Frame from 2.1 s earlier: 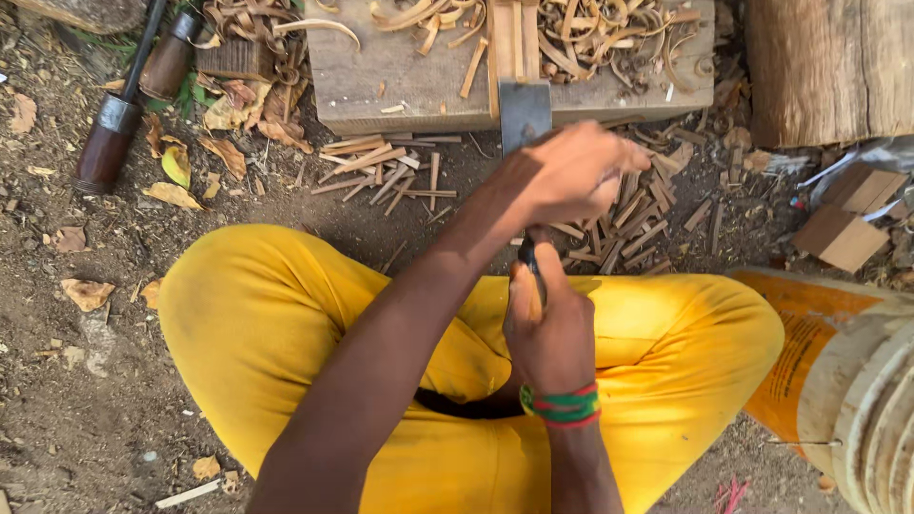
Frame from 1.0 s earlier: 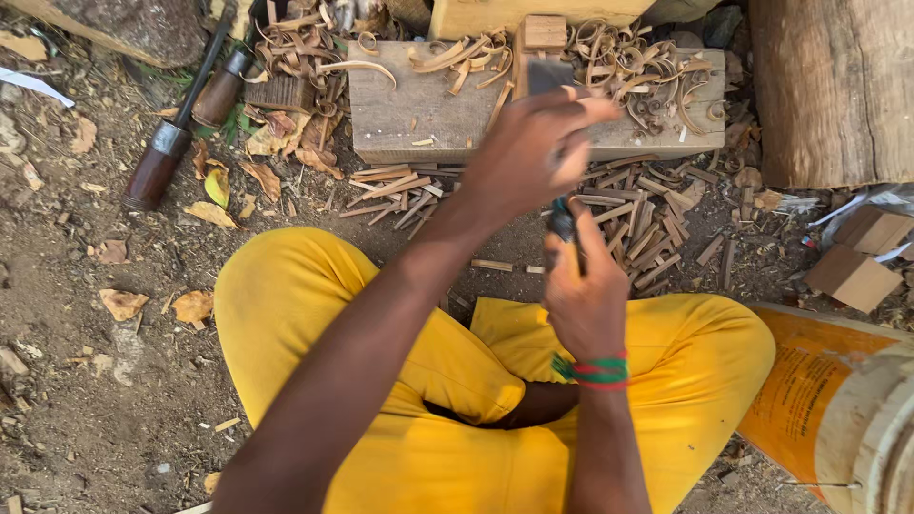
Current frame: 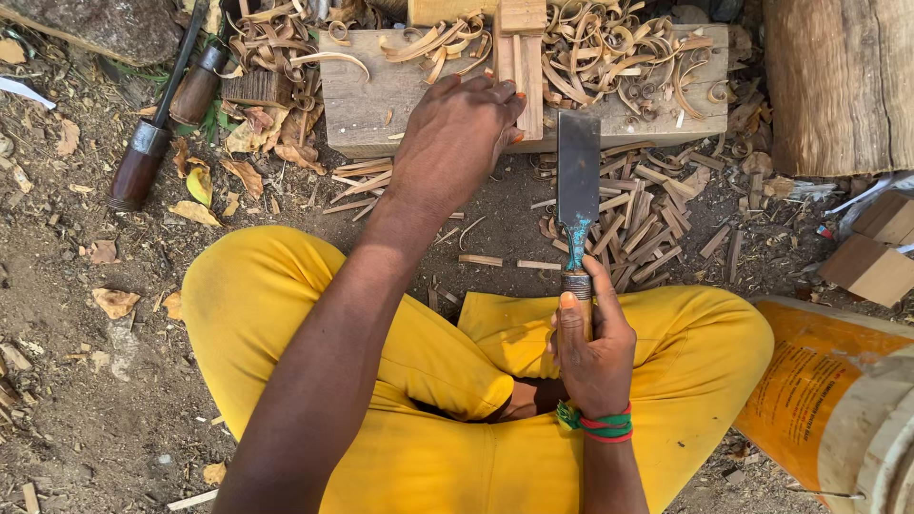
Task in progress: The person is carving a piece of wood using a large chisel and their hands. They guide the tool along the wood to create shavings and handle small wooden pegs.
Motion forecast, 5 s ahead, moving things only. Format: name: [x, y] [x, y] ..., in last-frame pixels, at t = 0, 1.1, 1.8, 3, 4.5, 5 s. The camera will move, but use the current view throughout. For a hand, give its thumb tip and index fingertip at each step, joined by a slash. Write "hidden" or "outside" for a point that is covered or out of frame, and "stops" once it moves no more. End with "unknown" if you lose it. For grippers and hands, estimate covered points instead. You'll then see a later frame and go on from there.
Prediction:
wide chisel with teal neck and wooden handle: [577, 237] [548, 244] [547, 219] [564, 252] [600, 223] [581, 193]
small thin wooden peg: [517, 63] [523, 55] [523, 63] [527, 60] [533, 81] [538, 72]
left hand: [507, 135]/[518, 105] [487, 130]/[521, 89] [529, 184]/[529, 149] [499, 122]/[529, 76] [504, 114]/[523, 81] [500, 140]/[527, 118]
right hand: [563, 299]/[583, 258] [532, 316]/[555, 269] [524, 292]/[544, 238] [548, 327]/[571, 285] [573, 280]/[588, 240] [563, 264]/[587, 220]

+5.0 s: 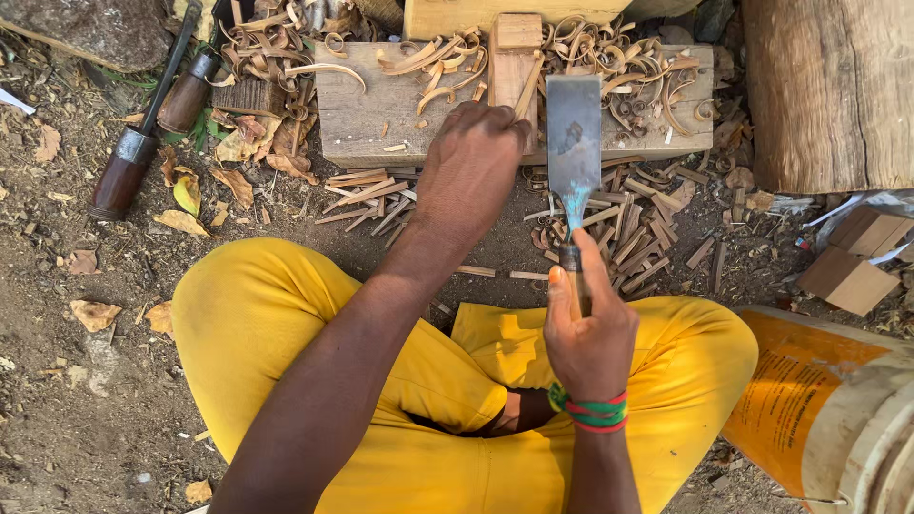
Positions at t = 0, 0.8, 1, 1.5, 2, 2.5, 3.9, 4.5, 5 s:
wide chisel with teal neck and wooden handle: [574, 204] [621, 218] [604, 239] [587, 222] [603, 189] [597, 242] [559, 257] [544, 255] [538, 255]
left hand: [492, 151]/[518, 130] [511, 144]/[516, 124] [502, 139]/[505, 119] [505, 144]/[509, 113] [497, 137]/[517, 107] [504, 135]/[522, 116] [470, 152]/[516, 121] [485, 153]/[516, 114] [489, 153]/[517, 112]
right hand: [558, 273]/[580, 230] [601, 282]/[613, 245] [585, 302]/[600, 265] [570, 288]/[592, 252] [583, 252]/[607, 211] [582, 317]/[602, 278] [548, 329]/[571, 287] [534, 326]/[557, 285] [530, 327]/[552, 287]

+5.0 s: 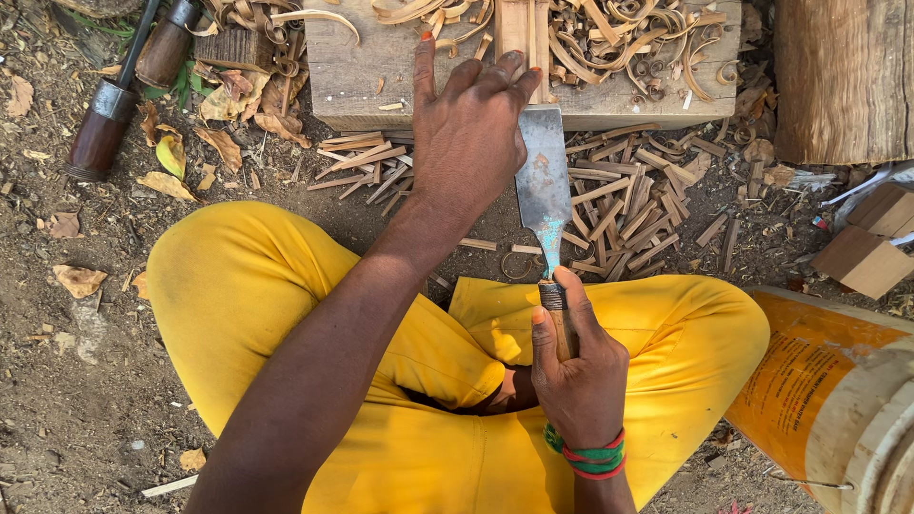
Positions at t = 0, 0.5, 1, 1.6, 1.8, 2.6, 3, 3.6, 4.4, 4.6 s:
wide chisel with teal neck and wooden handle: [548, 234] [565, 227] [553, 227] [542, 228] [539, 215] [621, 220] [628, 245] [604, 231] [600, 245] [600, 246]
small thin wooden peg: [533, 36] [529, 31] [528, 31] [532, 40] [532, 40] hidden hidden [515, 71] hidden hidden
left hand: [498, 120]/[531, 73] [498, 125]/[526, 75] [497, 108]/[526, 71] [590, 190]/[643, 177] [583, 163]/[637, 157] [514, 84]/[543, 54] [489, 84]/[502, 34] [494, 120]/[513, 53] [422, 193]/[440, 152] [421, 179]/[429, 157]
right hand: [536, 311]/[562, 269] [564, 293]/[582, 260] [551, 294]/[566, 254] [525, 283]/[544, 242] [517, 261]/[541, 219] [598, 278]/[611, 234] [602, 309]/[618, 273] [585, 299]/[599, 263] [587, 308]/[599, 272] [588, 312]/[599, 276]

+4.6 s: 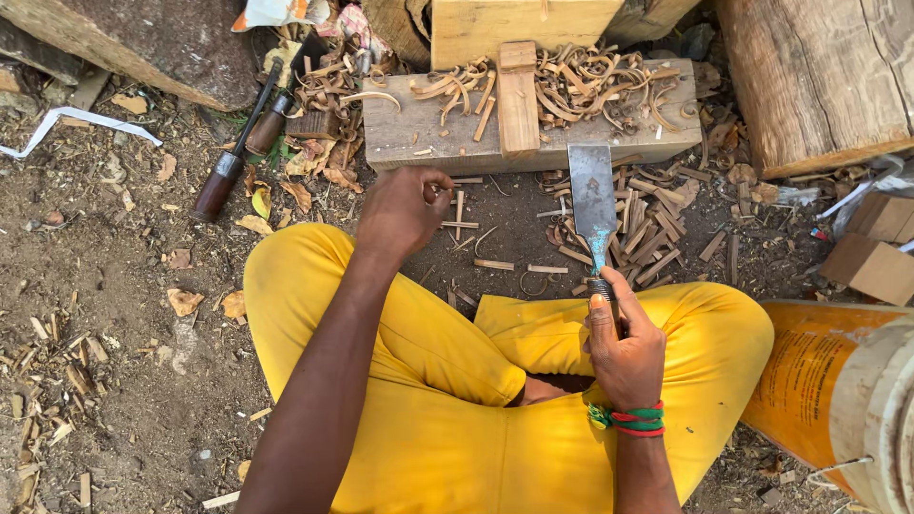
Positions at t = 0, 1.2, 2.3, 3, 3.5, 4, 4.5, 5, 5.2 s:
wide chisel with teal neck and wooden handle: [597, 243] [778, 272] [761, 255] [747, 253] [733, 255] [721, 257] [728, 255] [737, 244] [739, 238]
small pale wooden peg: hidden hidden hidden [569, 136] [561, 128] [553, 118] [543, 108] [519, 117] [519, 109]
left hand: [445, 198]/[452, 183] [588, 229]/[578, 237] [514, 124]/[517, 77] [538, 161]/[564, 127] [496, 110]/[519, 71] [514, 119]/[526, 80] [537, 96]/[537, 70] [508, 79]/[520, 75] [508, 79]/[505, 62]
right hand: [593, 300]/[601, 272] [744, 331]/[759, 309] [723, 310]/[745, 290] [715, 309]/[739, 289] [701, 321]/[718, 293] [692, 320]/[720, 292] [704, 316]/[730, 289] [711, 305]/[732, 283] [704, 304]/[724, 289]

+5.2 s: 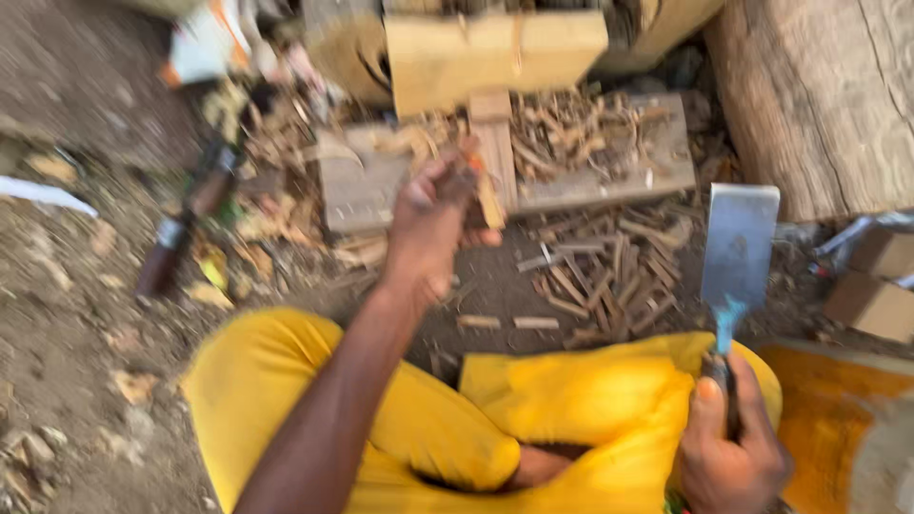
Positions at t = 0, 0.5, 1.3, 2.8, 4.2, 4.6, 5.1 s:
wide chisel with teal neck and wooden handle: [728, 316] [716, 330] [708, 324] [710, 321] [713, 324] [711, 315] [675, 328]
small pale wooden peg: [487, 196] [481, 197] [483, 200] [514, 176] [493, 162] stops
left hand: [472, 171]/[470, 145] [477, 173]/[472, 151] [476, 172]/[474, 140] [522, 190]/[511, 169] [479, 211]/[499, 181] [469, 210]/[493, 179] [496, 214]/[494, 174]
right hand: [696, 388]/[716, 370] [699, 393]/[721, 373] [703, 399]/[716, 378] [704, 382]/[726, 355] [707, 389]/[726, 366] [706, 389]/[721, 362] [631, 405]/[676, 360]

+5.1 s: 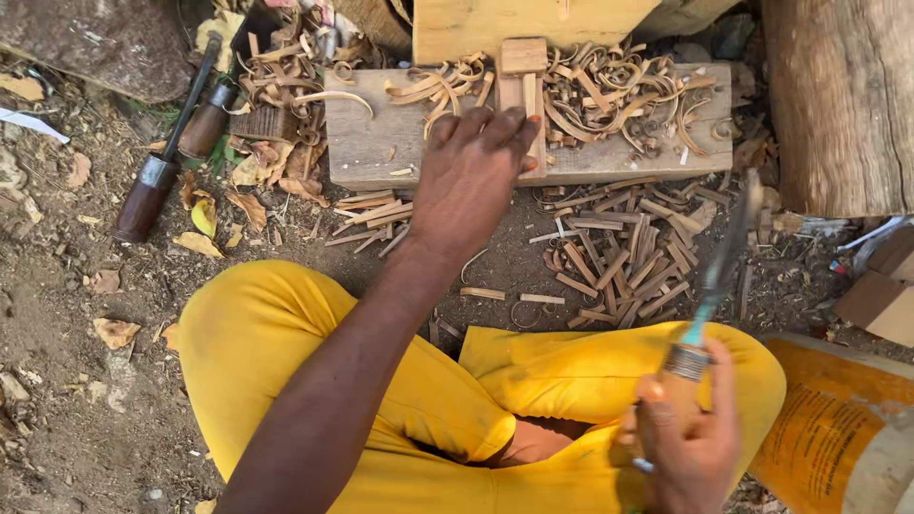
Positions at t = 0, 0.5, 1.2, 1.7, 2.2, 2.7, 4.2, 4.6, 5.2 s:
wide chisel with teal neck and wooden handle: [707, 307] [560, 297] [535, 290] [571, 284] [555, 287] [550, 285] [533, 199] [553, 217] [606, 268]
small pale wooden peg: [530, 99] [522, 91] [520, 95] [521, 92] [527, 101] [527, 103] hidden [523, 123] [523, 123]
left hand: [524, 169]/[527, 121] [499, 160]/[517, 118] [517, 148]/[516, 133] [511, 157]/[523, 129] [493, 155]/[524, 128] [494, 153]/[527, 124] [526, 169]/[535, 126] [478, 155]/[502, 116] [488, 95]/[526, 60]
right hand: [652, 383]/[702, 338] [540, 381]/[575, 326] [524, 371]/[543, 321] [548, 369]/[581, 318] [540, 365]/[567, 315] [534, 361]/[561, 316] [514, 257]/[537, 206] [542, 281]/[559, 238] [580, 339]/[602, 299]

